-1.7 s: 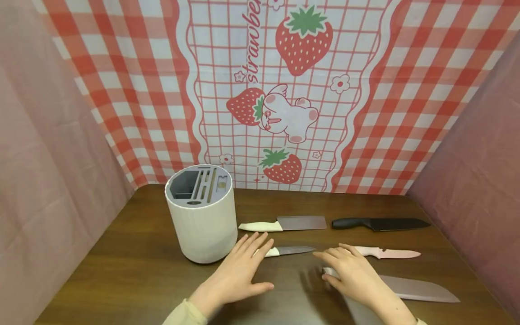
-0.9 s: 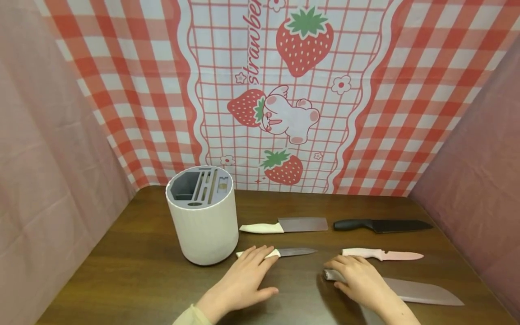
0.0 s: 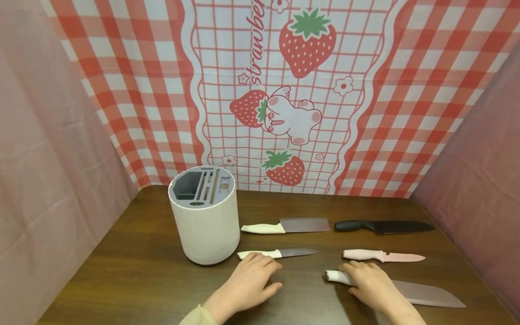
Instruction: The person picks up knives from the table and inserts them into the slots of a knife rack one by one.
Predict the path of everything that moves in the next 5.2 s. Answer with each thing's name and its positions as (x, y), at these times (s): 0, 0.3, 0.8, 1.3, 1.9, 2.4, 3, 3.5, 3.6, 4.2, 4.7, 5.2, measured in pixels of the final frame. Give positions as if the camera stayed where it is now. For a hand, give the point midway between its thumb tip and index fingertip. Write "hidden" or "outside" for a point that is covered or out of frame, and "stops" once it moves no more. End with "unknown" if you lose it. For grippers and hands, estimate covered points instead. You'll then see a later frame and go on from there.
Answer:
large white-handled santoku knife: (398, 288) (398, 287) (397, 287) (393, 282) (389, 278) (387, 278) (391, 282) (325, 242) (325, 239) (328, 235) (328, 230) (323, 243)
left hand: (285, 274) (285, 274) (283, 274) (282, 273) (282, 274) (282, 273) (280, 272) (283, 270) (284, 270) (292, 266) (296, 256) (296, 238)
right hand: (348, 279) (349, 278) (347, 275) (342, 271) (336, 261) (333, 255) (328, 249) (327, 238) (328, 235) (329, 230) (327, 223) (323, 218)

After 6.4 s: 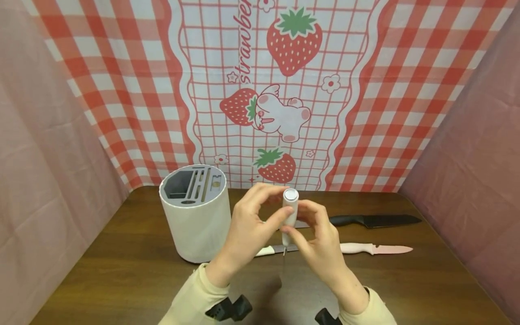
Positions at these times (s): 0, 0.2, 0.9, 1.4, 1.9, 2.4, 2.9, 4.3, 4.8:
large white-handled santoku knife: (286, 242) (282, 245) (280, 248) (277, 247) (273, 245) (272, 243) (265, 238) (248, 227) (241, 222)
left hand: (296, 199) (296, 201) (293, 203) (291, 202) (284, 200) (279, 197) (270, 192) (240, 181) (227, 176)
right hand: (296, 214) (292, 216) (289, 219) (289, 221) (287, 223) (288, 229) (296, 232) (324, 243) (336, 244)

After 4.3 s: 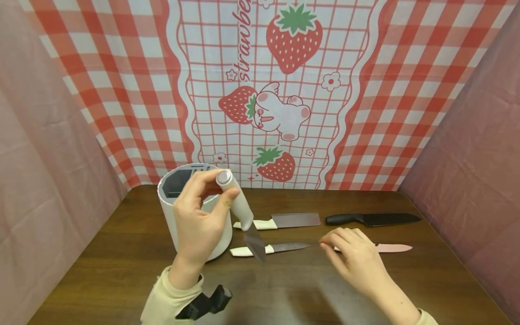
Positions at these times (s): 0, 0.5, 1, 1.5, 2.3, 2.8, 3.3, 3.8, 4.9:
large white-handled santoku knife: (248, 227) (241, 223) (231, 215) (220, 206) (210, 194) (197, 188) (183, 181) (165, 173) (146, 168)
left hand: (240, 181) (227, 176) (209, 169) (189, 162) (158, 160) (131, 161) (101, 168) (71, 171) (66, 166)
right hand: (324, 243) (336, 244) (340, 246) (343, 249) (348, 251) (348, 250) (348, 248) (347, 247) (345, 243)

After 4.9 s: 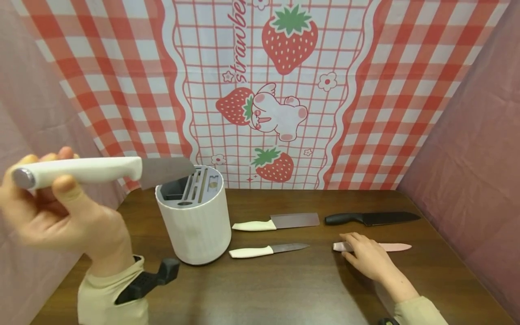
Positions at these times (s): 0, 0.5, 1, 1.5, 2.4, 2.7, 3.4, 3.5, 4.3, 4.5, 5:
large white-handled santoku knife: (141, 170) (150, 172) (154, 171) (170, 171) (185, 173) (191, 172) (194, 175) stops
left hand: (60, 169) (82, 170) (90, 165) (118, 156) (156, 141) (172, 135) (183, 134) (184, 135) (191, 135) stops

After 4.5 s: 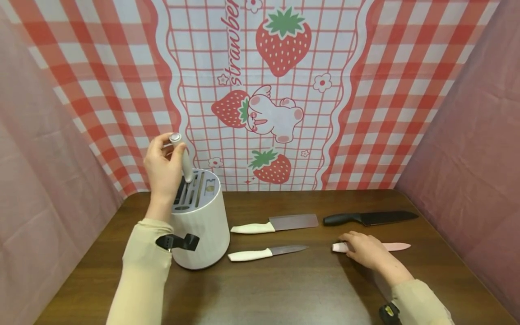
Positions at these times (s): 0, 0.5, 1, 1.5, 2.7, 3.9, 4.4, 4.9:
small pink knife: (383, 246) (383, 246) (383, 246) (383, 246) (388, 246) (375, 248) (347, 235) (342, 231)
left hand: (186, 138) (185, 139) (182, 140) (180, 147) (211, 170) (226, 182) (236, 188) (242, 195)
right hand: (346, 245) (350, 246) (353, 245) (355, 246) (355, 243) (356, 240) (351, 233) (346, 228)

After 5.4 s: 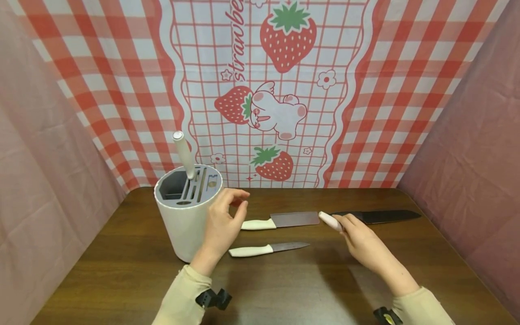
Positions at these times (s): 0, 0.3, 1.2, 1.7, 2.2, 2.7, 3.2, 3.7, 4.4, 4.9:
small pink knife: (338, 227) (335, 224) (320, 224) (308, 228) (299, 232) (294, 235) (290, 238) (286, 239) (272, 240) (261, 236)
left hand: (252, 198) (259, 202) (270, 208) (276, 211) (289, 217) (297, 224) (293, 224) (291, 223) (279, 214) (267, 206)
right hand: (341, 223) (337, 221) (322, 222) (311, 220) (303, 228) (298, 234) (293, 236) (292, 237) (293, 238) (299, 240)

